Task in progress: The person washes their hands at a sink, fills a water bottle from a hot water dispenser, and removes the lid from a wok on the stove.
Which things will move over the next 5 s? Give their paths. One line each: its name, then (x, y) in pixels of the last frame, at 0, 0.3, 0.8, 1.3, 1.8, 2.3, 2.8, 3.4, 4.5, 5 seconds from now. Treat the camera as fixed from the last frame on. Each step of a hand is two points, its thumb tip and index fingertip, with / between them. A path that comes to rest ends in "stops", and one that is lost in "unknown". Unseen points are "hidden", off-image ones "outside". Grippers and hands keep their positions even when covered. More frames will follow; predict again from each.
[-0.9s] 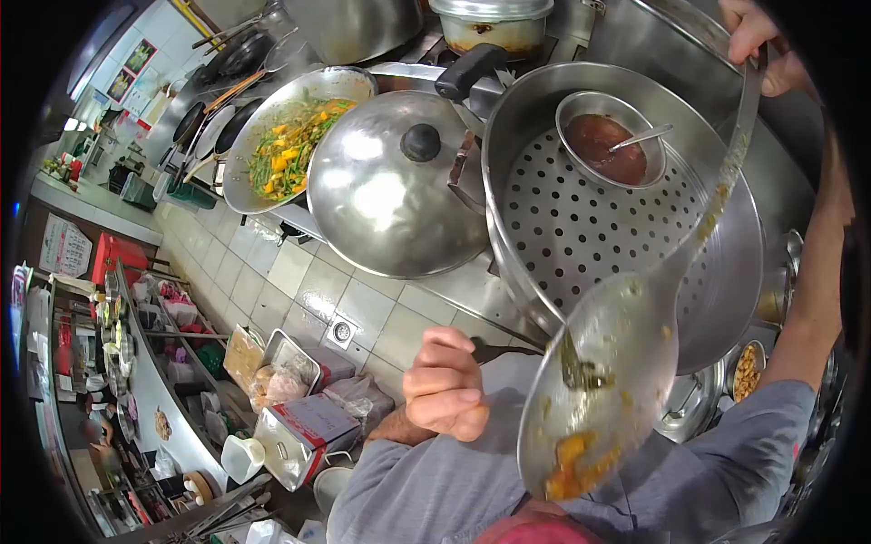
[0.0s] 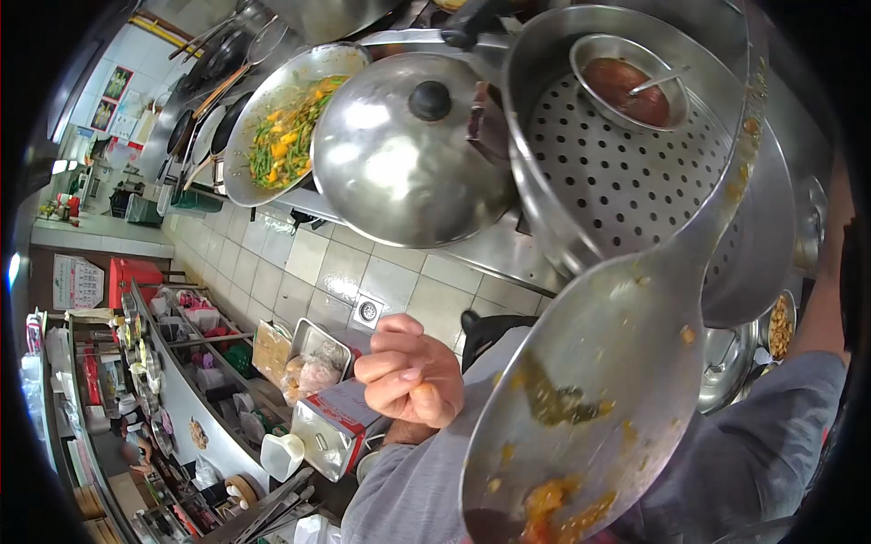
large metal serving spoon: (667, 279) (368, 93) (248, 117) (227, 156) (282, 58) (236, 115) (232, 161) (257, 167) (291, 99) (210, 157)
left hand: (426, 396)/(413, 373) (301, 341)/(295, 328) (237, 300)/(229, 293) (221, 234)/(216, 230) (208, 185)/(205, 183) (213, 162)/(214, 157) (212, 169)/(207, 160) (216, 177)/(210, 180) stops

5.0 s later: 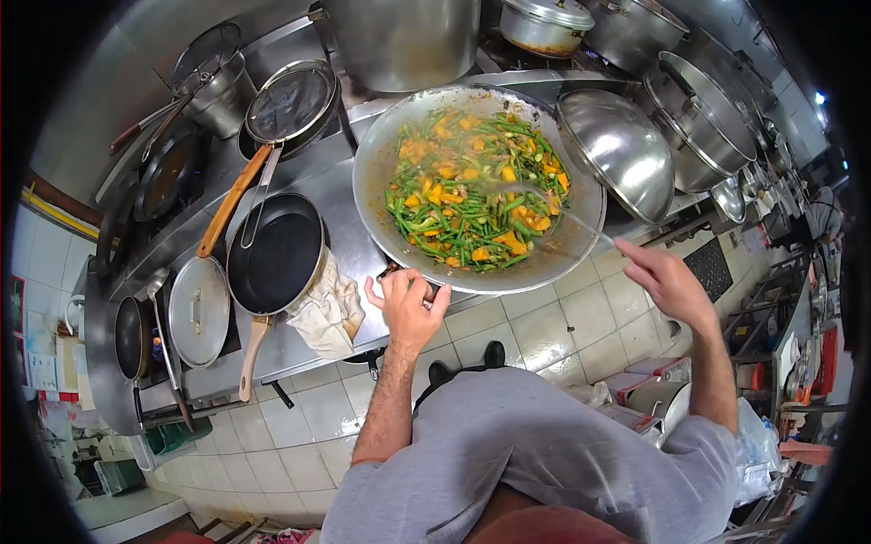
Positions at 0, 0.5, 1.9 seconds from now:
large metal serving spoon: (551, 204) (512, 223) (531, 212)
right hand: (629, 268)/(617, 237) (559, 271)/(550, 252) (626, 260)/(616, 240)

